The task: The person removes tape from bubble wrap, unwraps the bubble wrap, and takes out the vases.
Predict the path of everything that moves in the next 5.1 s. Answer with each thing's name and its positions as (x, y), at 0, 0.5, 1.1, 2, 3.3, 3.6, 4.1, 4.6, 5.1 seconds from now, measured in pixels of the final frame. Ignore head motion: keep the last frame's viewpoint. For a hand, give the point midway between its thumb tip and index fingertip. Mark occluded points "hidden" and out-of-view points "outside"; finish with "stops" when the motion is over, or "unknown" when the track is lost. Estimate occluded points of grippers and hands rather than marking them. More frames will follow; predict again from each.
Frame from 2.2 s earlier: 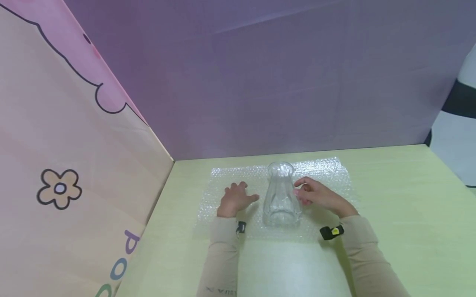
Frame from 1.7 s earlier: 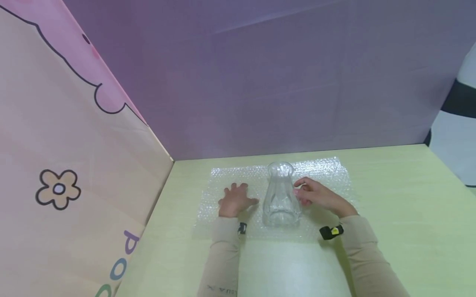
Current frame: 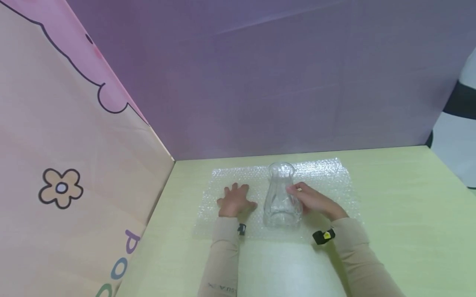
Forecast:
clear glass vase: (283, 196) (282, 197) (284, 196) (285, 197) (287, 192) (289, 189) (291, 185) (293, 183) (294, 182)
right hand: (290, 189) (287, 193) (288, 193) (289, 194) (293, 191) (293, 189) (296, 185) (300, 185) (301, 183)

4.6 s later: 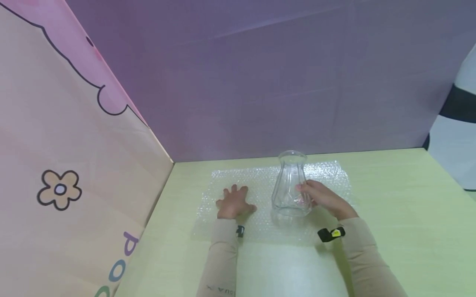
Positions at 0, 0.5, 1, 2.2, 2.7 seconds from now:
clear glass vase: (292, 186) (293, 184) (295, 182) (301, 173) (297, 172)
right hand: (299, 188) (300, 185) (301, 184) (307, 174) (304, 175)

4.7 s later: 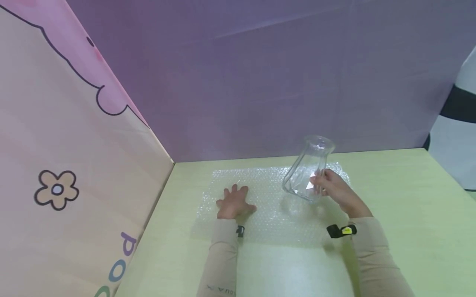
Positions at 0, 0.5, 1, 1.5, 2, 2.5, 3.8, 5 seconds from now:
clear glass vase: (309, 170) (304, 163) (306, 161) (308, 160) (310, 160) (312, 159) (319, 156) (329, 154)
right hand: (314, 178) (307, 170) (309, 169) (311, 167) (312, 165) (314, 165) (320, 161) (328, 160)

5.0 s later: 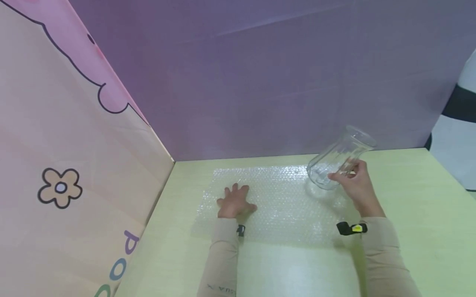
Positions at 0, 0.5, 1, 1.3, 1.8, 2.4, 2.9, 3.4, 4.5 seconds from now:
clear glass vase: (340, 160) (345, 159) (353, 159) (359, 159) (370, 159) (381, 160) (386, 161) (386, 164) (385, 166)
right hand: (339, 167) (343, 167) (350, 167) (355, 167) (365, 166) (377, 167) (384, 168) (385, 172) (387, 173)

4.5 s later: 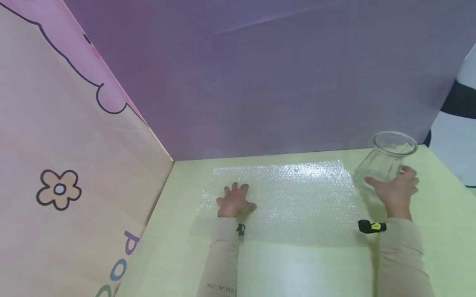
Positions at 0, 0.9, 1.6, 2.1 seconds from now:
right hand: (386, 171) (395, 161) (400, 160) (397, 157)

